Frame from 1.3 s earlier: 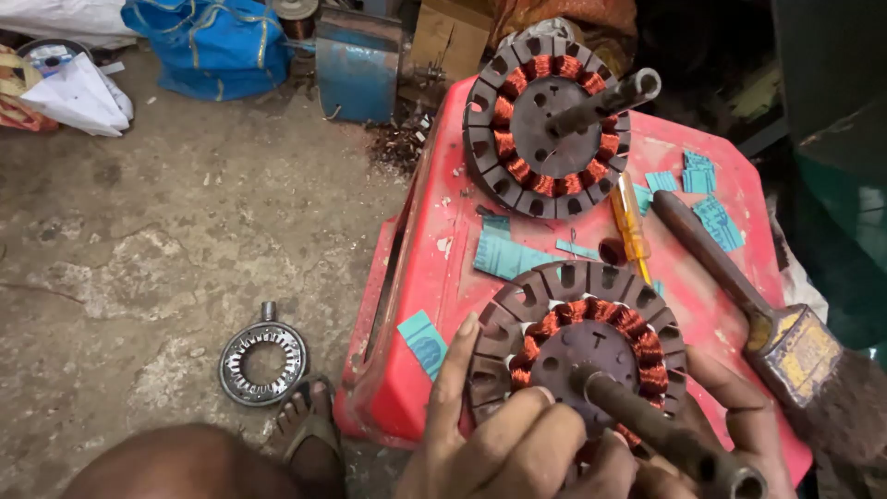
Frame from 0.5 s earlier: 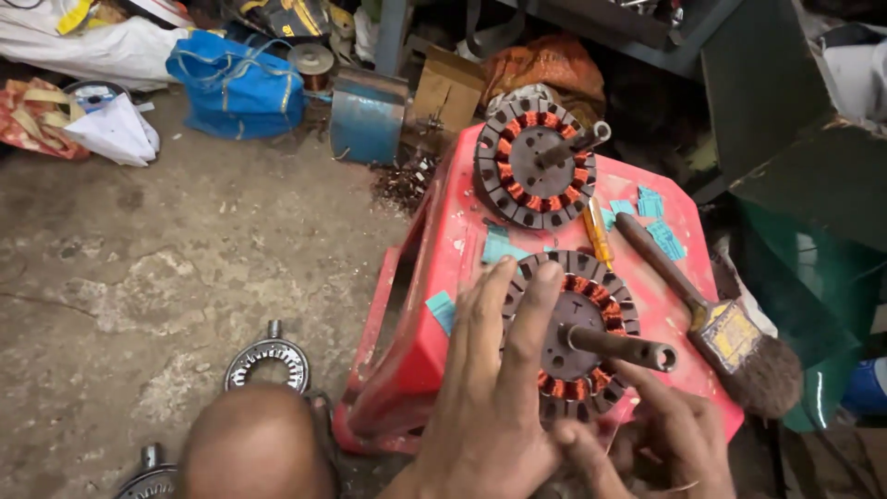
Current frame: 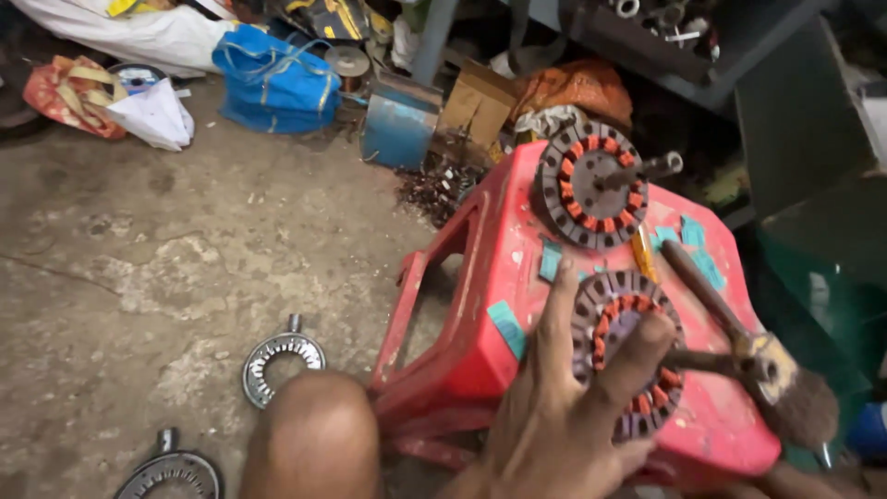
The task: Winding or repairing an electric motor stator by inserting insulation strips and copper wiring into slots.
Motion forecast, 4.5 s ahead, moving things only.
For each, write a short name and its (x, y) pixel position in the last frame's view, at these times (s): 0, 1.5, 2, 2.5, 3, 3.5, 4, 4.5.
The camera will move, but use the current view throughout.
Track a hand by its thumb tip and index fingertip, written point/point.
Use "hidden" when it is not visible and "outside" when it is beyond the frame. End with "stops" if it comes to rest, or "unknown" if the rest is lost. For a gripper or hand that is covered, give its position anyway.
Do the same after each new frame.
stator with copper coils and white slot liners: (621, 355) (650, 362) (636, 334) (627, 330) (639, 317) (645, 312) (645, 311) (652, 320)
small stack of teal insulation pieces: (692, 231) (692, 231) (692, 231) (682, 234) (681, 231) (660, 230) (666, 232) (698, 375)
left hand: (658, 450)/(645, 342) (662, 383)/(662, 319) (628, 253)/(584, 231) (600, 277)/(578, 256) (609, 270)/(599, 254) (620, 263)/(609, 254) (621, 257)/(624, 247) (639, 259)/(640, 258)

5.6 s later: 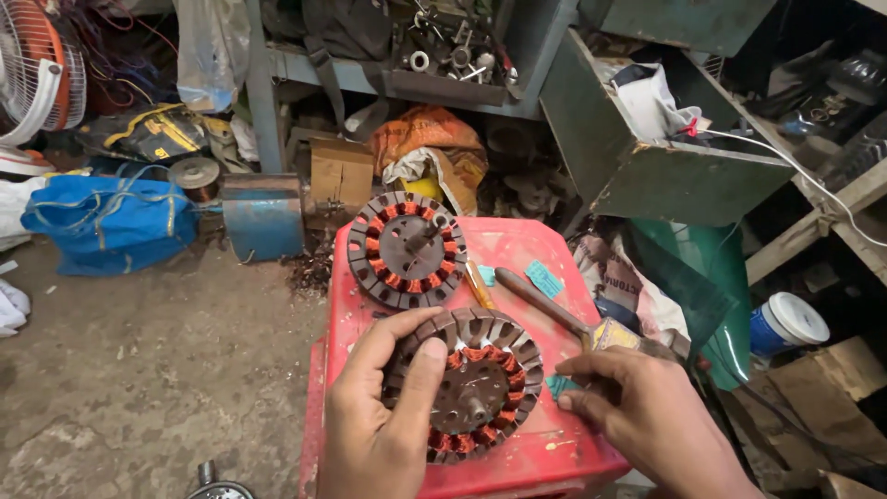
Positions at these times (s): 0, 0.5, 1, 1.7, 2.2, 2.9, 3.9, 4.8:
stator with copper coils and white slot liners: (464, 387) (456, 387) (452, 387) (448, 387) (445, 386) (450, 385) (457, 388) (444, 391)
small stack of teal insulation pieces: (561, 387) (560, 389) (556, 389) (558, 393) (558, 393) (558, 393) (535, 240) (490, 251)
left hand: (434, 345)/(440, 320) (430, 349)/(433, 319) (426, 348)/(428, 319) (401, 336)/(427, 319) (437, 363)/(442, 317) (482, 424)/(476, 393) (480, 416)/(474, 374) (471, 425)/(465, 386)
right hand: (568, 402)/(568, 372) (563, 403)/(546, 361) (562, 404)/(547, 361) (574, 379)/(565, 360) (596, 385)/(592, 368) (631, 388)/(640, 379) (540, 253)/(540, 237) (561, 295)/(571, 296)

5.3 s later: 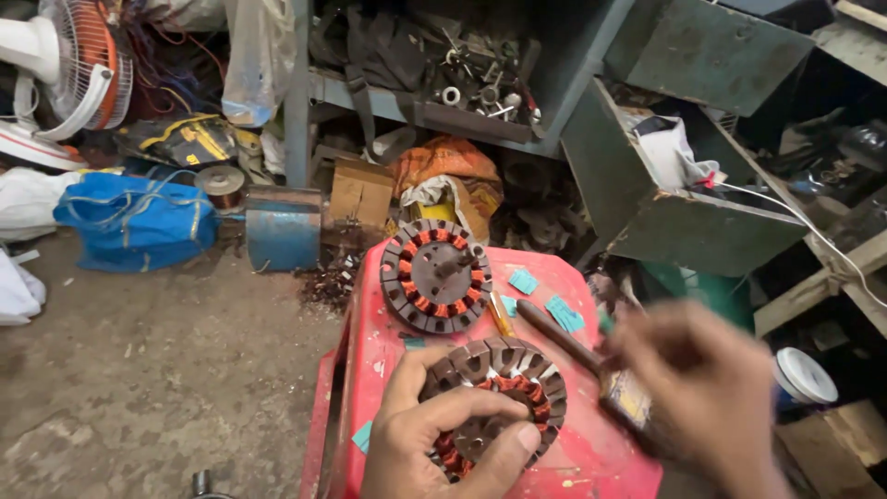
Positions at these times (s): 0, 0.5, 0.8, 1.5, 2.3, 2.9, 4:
stator with copper coils and white slot liners: (491, 413) (492, 404) (492, 405) (527, 481) (514, 483) (540, 497) (557, 498)
green insulation piece: (606, 324) (533, 420) (534, 428) (565, 486) outside hidden hidden
left hand: (526, 445)/(516, 415) (521, 442)/(512, 430) (518, 445)/(509, 431) (533, 497)/(524, 451) outside/(521, 447) outside/(524, 483) outside/(543, 493)
right hand: (621, 338)/(622, 327) (553, 454)/(574, 406) (577, 482)/(555, 410) (569, 489)/(603, 487) (601, 473)/(609, 443) (605, 477)/(609, 477) (606, 475)/(598, 473)

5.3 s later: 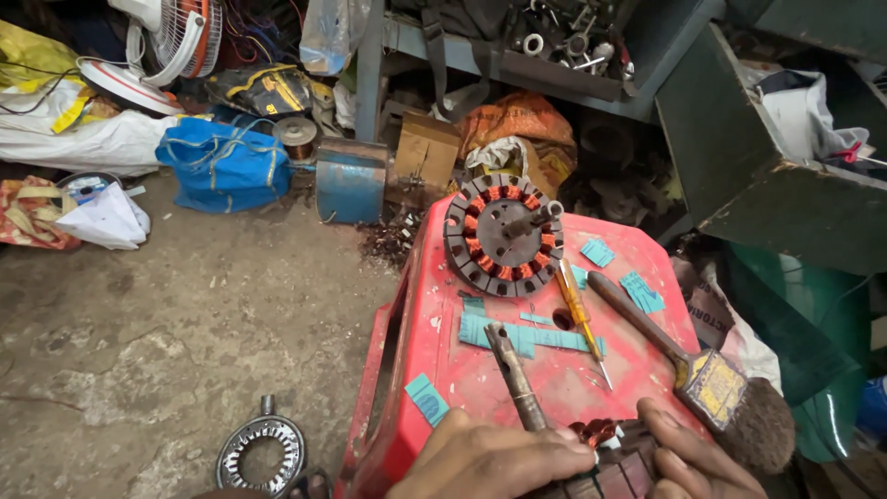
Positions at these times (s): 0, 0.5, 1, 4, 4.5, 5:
stator with copper coils and white slot liners: (599, 471) (576, 472) (566, 460) (586, 457) (613, 487) (608, 498)
green insulation piece: hidden hidden hidden (605, 491) (646, 467) (645, 468)
left hand: (553, 483)/(568, 448) (572, 485)/(569, 449) (601, 477)/(562, 437) (599, 493)/(578, 422) outside/(613, 489) outside/(608, 488)
right hand: (671, 466)/(661, 424) (648, 466)/(647, 447) (633, 458)/(638, 445) (738, 496)/(727, 465) (688, 472)/(672, 425) (698, 497)/(688, 449)

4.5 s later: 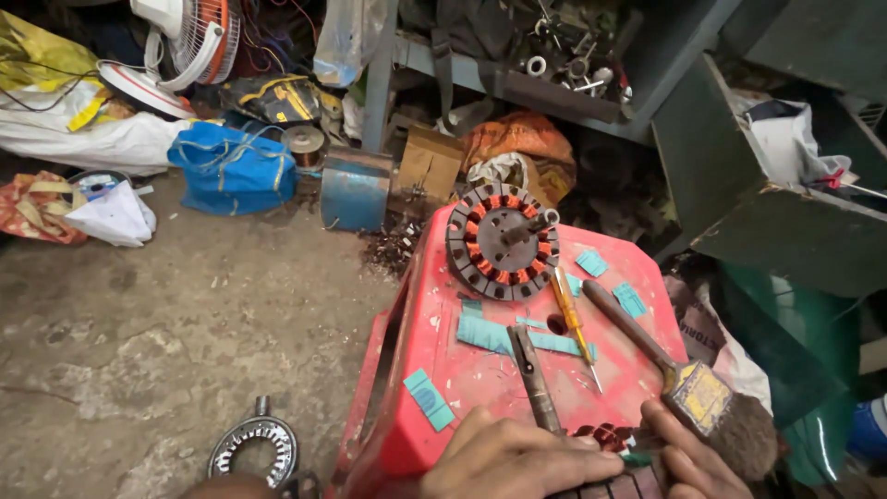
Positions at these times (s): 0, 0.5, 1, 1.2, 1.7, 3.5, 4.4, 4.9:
stator with copper coils and white slot liners: (603, 477) (597, 477) (575, 460) (579, 458) (569, 453) (560, 419) (574, 484) (572, 479)
green insulation piece: (635, 457) (632, 450) (615, 428) (614, 425) hidden hidden hidden hidden
green insulation piece: hidden hidden hidden hidden hidden (565, 434) (604, 458) (608, 453)
left hand: outside/(601, 459) (597, 492)/(596, 455) (616, 474)/(577, 424) (608, 475)/(584, 426) (563, 474)/(548, 405) (562, 453)/(551, 387) (557, 492)/(574, 459) (562, 498)/(577, 462)
right hand: (677, 473)/(663, 426) (683, 483)/(675, 439) (664, 460)/(645, 429) (656, 458)/(645, 433) (662, 296)/(670, 286) (573, 444)/(586, 440) (663, 465)/(631, 427) (669, 469)/(633, 429)

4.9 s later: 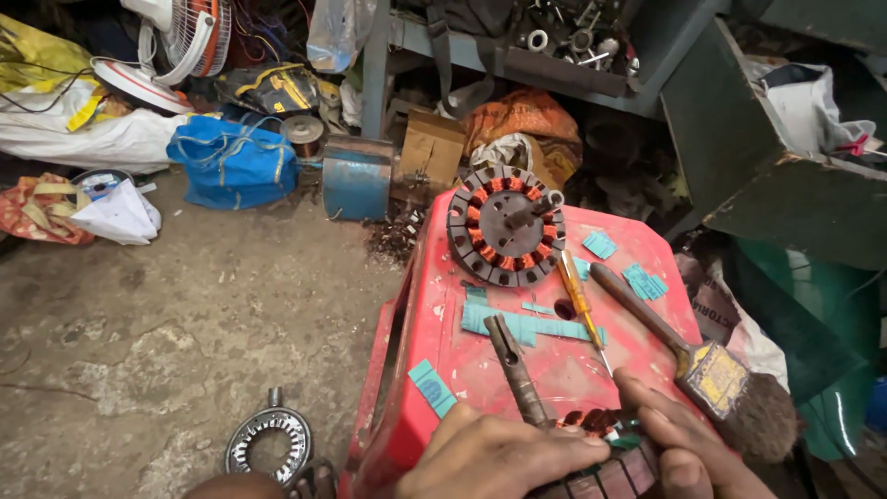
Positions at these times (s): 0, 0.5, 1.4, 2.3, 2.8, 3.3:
stator with copper coils and white slot liners: (588, 469) (587, 473) (570, 451) (559, 430) (521, 394) (550, 408)
green insulation piece: (625, 441) (622, 434) (601, 411) (633, 429) (566, 337) (618, 391)
green insulation piece: hidden hidden hidden (661, 293) (631, 433) (601, 477)
left hand: (579, 492)/(594, 453) (585, 497)/(591, 450) (605, 473)/(578, 422) (561, 441)/(528, 362) (582, 483)/(568, 446) outside/(600, 465)
right hand: (689, 455)/(650, 414) (677, 448)/(640, 411) (659, 423)/(639, 387) (670, 292)/(678, 286) (669, 450)/(660, 438) (651, 429)/(608, 425)

